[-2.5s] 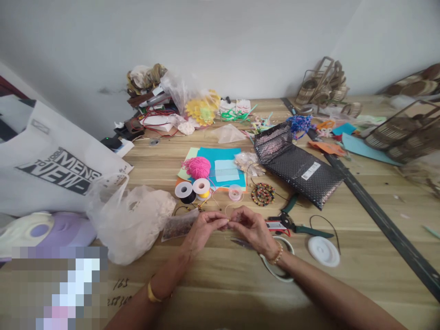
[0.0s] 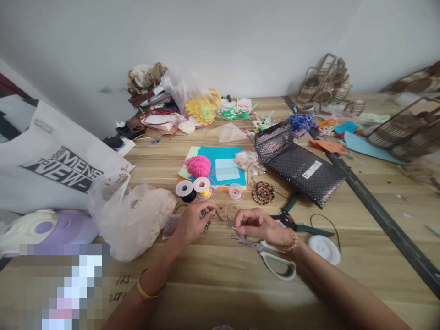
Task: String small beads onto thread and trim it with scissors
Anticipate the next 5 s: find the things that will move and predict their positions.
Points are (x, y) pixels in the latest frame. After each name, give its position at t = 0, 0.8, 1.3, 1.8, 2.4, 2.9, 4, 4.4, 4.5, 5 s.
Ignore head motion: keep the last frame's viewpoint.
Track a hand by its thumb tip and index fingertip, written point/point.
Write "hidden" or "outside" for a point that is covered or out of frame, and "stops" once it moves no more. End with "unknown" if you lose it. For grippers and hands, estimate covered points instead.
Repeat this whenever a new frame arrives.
thin thread strung with small beads: (222, 218) (227, 227) (225, 224) (223, 222) stops
left hand: (216, 211)/(217, 212) (226, 213)/(225, 221) (219, 211)/(221, 204) (207, 226)/(209, 230) (211, 223)/(213, 226) (216, 219)/(218, 222) (223, 225)/(222, 225) (224, 226)/(223, 226) stops
right hand: (237, 232)/(240, 235) (240, 260)/(241, 265) (235, 249)/(238, 250) (230, 226)/(231, 229) (228, 228)/(229, 232) (226, 225)/(228, 229) (227, 230)/(228, 232) stops

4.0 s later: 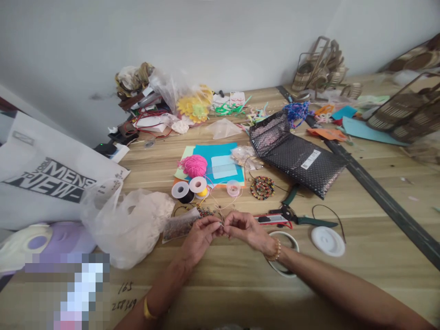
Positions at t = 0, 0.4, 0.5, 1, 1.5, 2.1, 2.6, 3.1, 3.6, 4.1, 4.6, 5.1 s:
left hand: (221, 225)/(221, 224) (222, 226)/(222, 225) (222, 227)/(222, 226) (222, 229)/(221, 228) (223, 229)/(221, 234) (221, 230)/(221, 233) (208, 221)/(211, 222) (208, 226)/(210, 231) (209, 225)/(211, 229) (212, 223)/(215, 225) (216, 228)/(218, 229) (217, 229)/(218, 230)

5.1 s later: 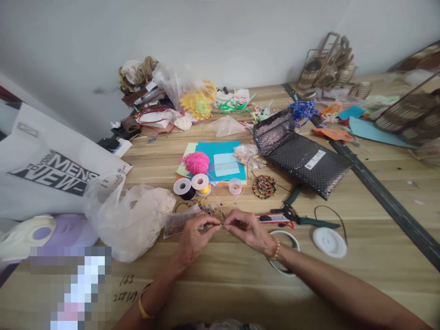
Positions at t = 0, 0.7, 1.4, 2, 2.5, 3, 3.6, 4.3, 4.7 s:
right hand: (225, 228)/(225, 231) (225, 229)/(224, 231) (224, 228)/(224, 230) (224, 229)/(224, 231) (226, 231)/(225, 232) (226, 231)/(225, 232) (228, 231)/(226, 229) (225, 231)/(224, 230) (229, 220)/(230, 223)

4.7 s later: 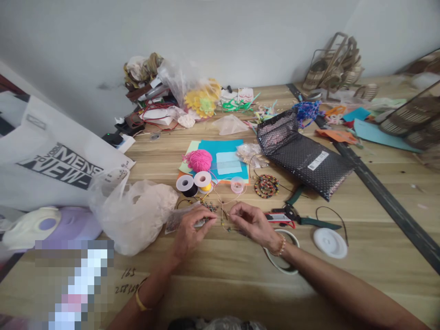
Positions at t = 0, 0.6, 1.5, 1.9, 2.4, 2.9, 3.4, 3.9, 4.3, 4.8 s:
left hand: (216, 219)/(217, 220) (208, 224)/(209, 229) (221, 225)/(218, 224) (221, 224)/(218, 220) (222, 223)/(219, 222) (224, 224)/(221, 223) (225, 226)/(222, 224) stops
right hand: (231, 217)/(232, 220) (232, 217)/(234, 221) (227, 226)/(229, 228) (226, 227)/(224, 225) (227, 224)/(226, 227) (226, 225)/(230, 230) stops

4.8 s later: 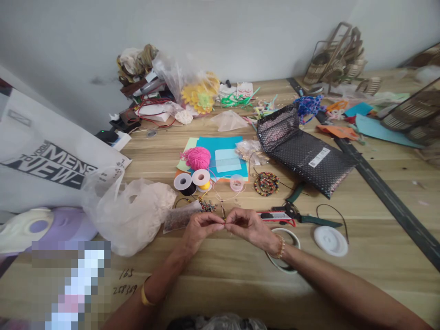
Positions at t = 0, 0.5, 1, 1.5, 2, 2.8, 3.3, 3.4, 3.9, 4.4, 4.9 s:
left hand: (224, 227)/(223, 225) (223, 228)/(222, 225) (226, 226)/(222, 227) (224, 224)/(222, 227) (224, 225)/(226, 227) (221, 228)/(225, 233) (225, 226)/(228, 227) (225, 228)/(229, 230) (224, 224)/(225, 228) (220, 227)/(218, 234) (221, 230)/(222, 234)
right hand: (225, 227)/(229, 229) (226, 228)/(228, 229) (225, 228)/(227, 226) (224, 228)/(227, 226) (227, 226)/(228, 227) (230, 229)/(222, 223) (231, 227)/(223, 219) (231, 227)/(223, 219) (229, 228)/(223, 225) (235, 226)/(227, 224) (227, 236)/(223, 233)

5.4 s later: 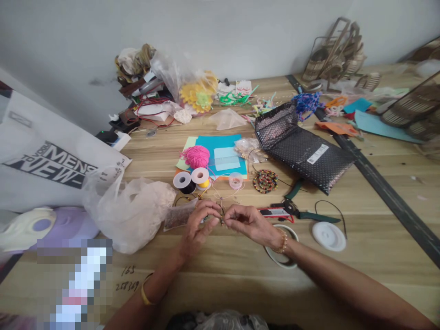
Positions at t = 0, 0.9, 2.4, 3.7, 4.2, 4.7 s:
left hand: (217, 220)/(220, 220) (220, 221)/(222, 226) (208, 216)/(212, 219) (208, 217)/(211, 219) (216, 218)/(216, 218) (219, 217)/(218, 218)
right hand: (225, 223)/(228, 226) (224, 223)/(226, 225) (235, 203)/(237, 206) (231, 212)/(233, 214) (228, 215)/(230, 219) (225, 220)/(229, 225)

